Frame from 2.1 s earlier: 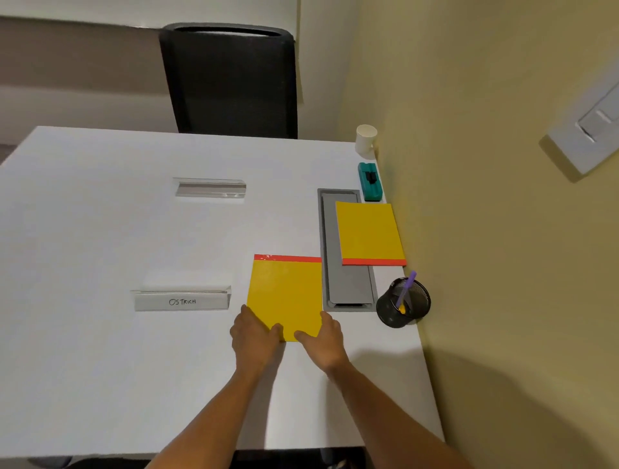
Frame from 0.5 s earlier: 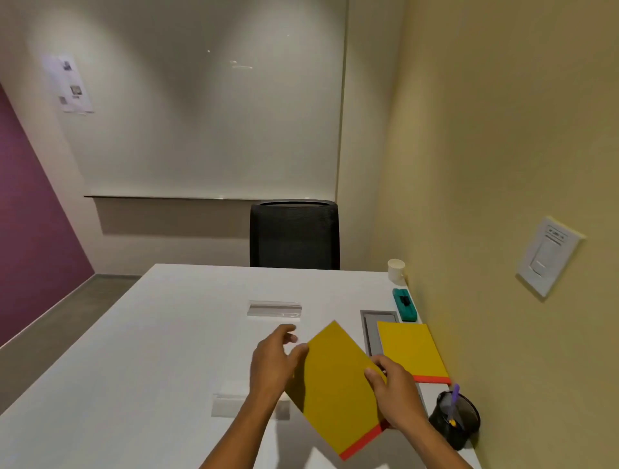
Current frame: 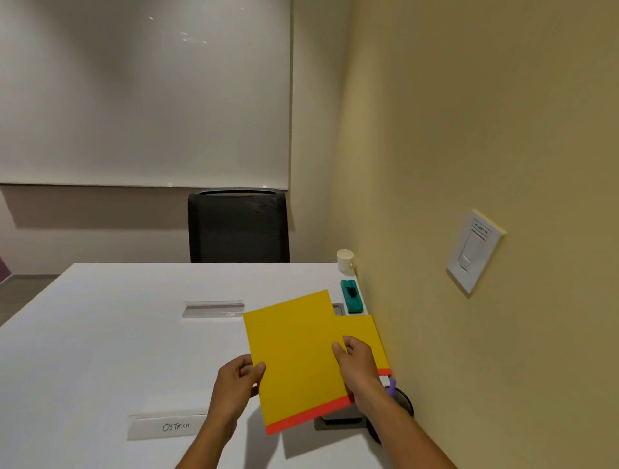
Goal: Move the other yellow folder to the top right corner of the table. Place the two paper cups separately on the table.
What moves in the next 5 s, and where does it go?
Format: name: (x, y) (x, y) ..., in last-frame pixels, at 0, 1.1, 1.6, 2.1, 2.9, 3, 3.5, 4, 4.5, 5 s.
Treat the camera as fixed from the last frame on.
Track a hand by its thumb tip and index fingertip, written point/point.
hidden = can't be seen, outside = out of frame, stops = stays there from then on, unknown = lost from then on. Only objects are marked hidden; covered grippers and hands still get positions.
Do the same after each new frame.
yellow folder with red spine: (298, 360) (345, 335) (350, 342) (355, 337) (355, 351) (355, 351) (355, 351) hidden hidden hidden
left hand: (261, 367)/(267, 365) (324, 344)/(323, 334) (337, 350)/(335, 345) (337, 352)/(320, 336) (216, 452)/(195, 410) outside/(170, 428) outside unknown
right hand: (334, 346)/(343, 335) (361, 340)/(365, 343) (353, 339)/(374, 333) (346, 342)/(363, 323) (260, 460)/(285, 399) outside/(271, 410) outside unknown

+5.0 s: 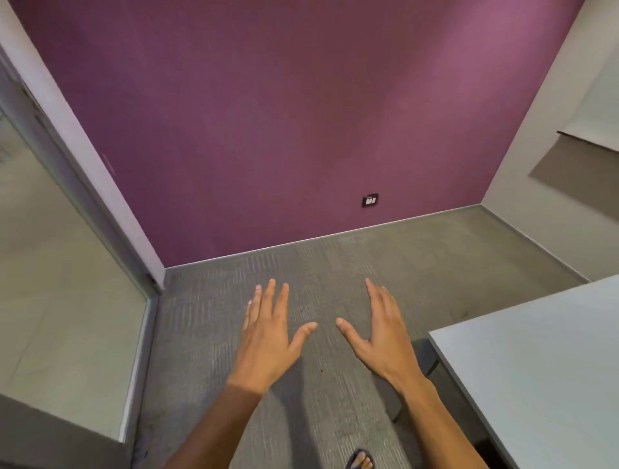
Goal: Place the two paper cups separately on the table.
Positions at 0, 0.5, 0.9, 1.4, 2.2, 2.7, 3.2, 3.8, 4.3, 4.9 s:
left hand: (312, 325)/(282, 283) (340, 215)/(315, 200) (353, 169)/(338, 158) (415, 159)/(409, 150) (534, 139)/(529, 133) (611, 135)/(615, 130) outside outside outside outside
right hand: (340, 321)/(370, 282) (358, 217)/(378, 197) (368, 175)/(389, 166) (425, 165)/(449, 164) (547, 149)/(583, 148) outside outside outside outside outside

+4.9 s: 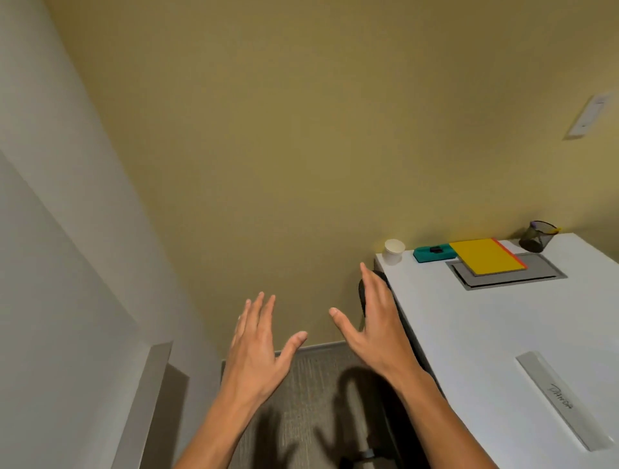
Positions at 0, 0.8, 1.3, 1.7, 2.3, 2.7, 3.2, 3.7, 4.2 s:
white paper cup: (393, 253) (393, 253) (393, 253) (393, 253) (396, 241) (383, 221) (368, 228) (385, 232) (440, 295)
white paper cup: hidden hidden hidden hidden hidden (393, 211) (387, 212) (426, 253) (519, 405)
left hand: (301, 329)/(269, 289) (341, 221)/(338, 207) (370, 230)/(372, 212) (384, 232)/(386, 217) (384, 232)/(388, 215) (384, 225)/(391, 205) (366, 236)/(380, 215) (383, 246)/(398, 221) (440, 325)/(464, 273)
right hand: (333, 305)/(365, 260) (364, 224)/(394, 208) (381, 228)/(405, 216) (380, 241)/(404, 232) (387, 231)/(403, 238) (385, 204)/(395, 214) (383, 201)/(404, 217) (428, 244)/(459, 255) (505, 375)/(601, 425)

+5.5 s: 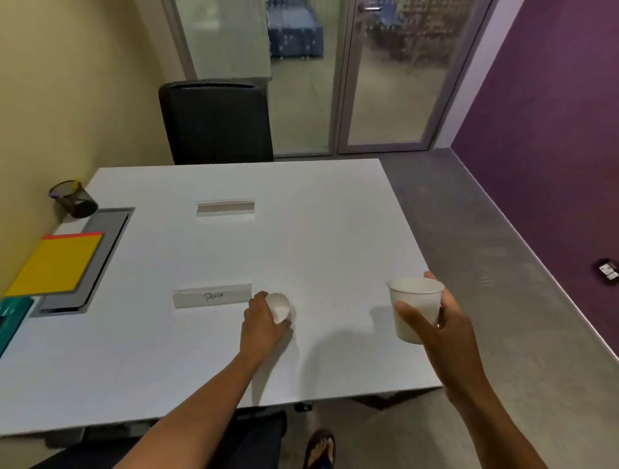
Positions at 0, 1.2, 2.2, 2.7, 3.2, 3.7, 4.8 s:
white paper cup: (415, 308) (523, 282) outside outside outside (602, 110) (438, 70)
left hand: (293, 321)/(267, 297) (409, 299)/(368, 276) outside outside/(615, 157) (599, 151)/(583, 132) (577, 125)/(556, 112) (426, 80)/(412, 76)
right hand: (395, 306)/(423, 270) (511, 290)/(517, 259) outside outside outside (607, 112)/(592, 107) (438, 73)/(433, 65)

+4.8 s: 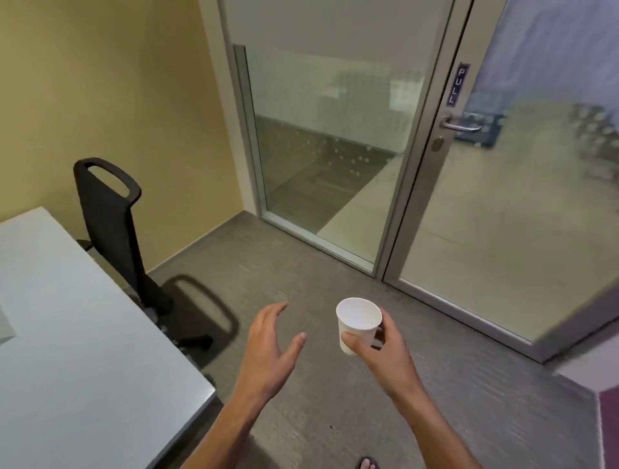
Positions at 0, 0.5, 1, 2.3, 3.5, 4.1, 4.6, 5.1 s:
white paper cup: (358, 324) (323, 239) (225, 210) (69, 233) (19, 314) (14, 331) stops
left hand: (305, 331)/(288, 301) (289, 266)/(265, 249) (209, 241)/(181, 231) (91, 293)/(48, 317) (71, 342)/(41, 375) stops
right hand: (344, 334)/(361, 303) (314, 248)/(319, 227) (219, 219)/(220, 201) (77, 239)/(55, 232) (27, 321)/(3, 313) (21, 338)/outside (32, 333)/outside (48, 313)/(12, 299)

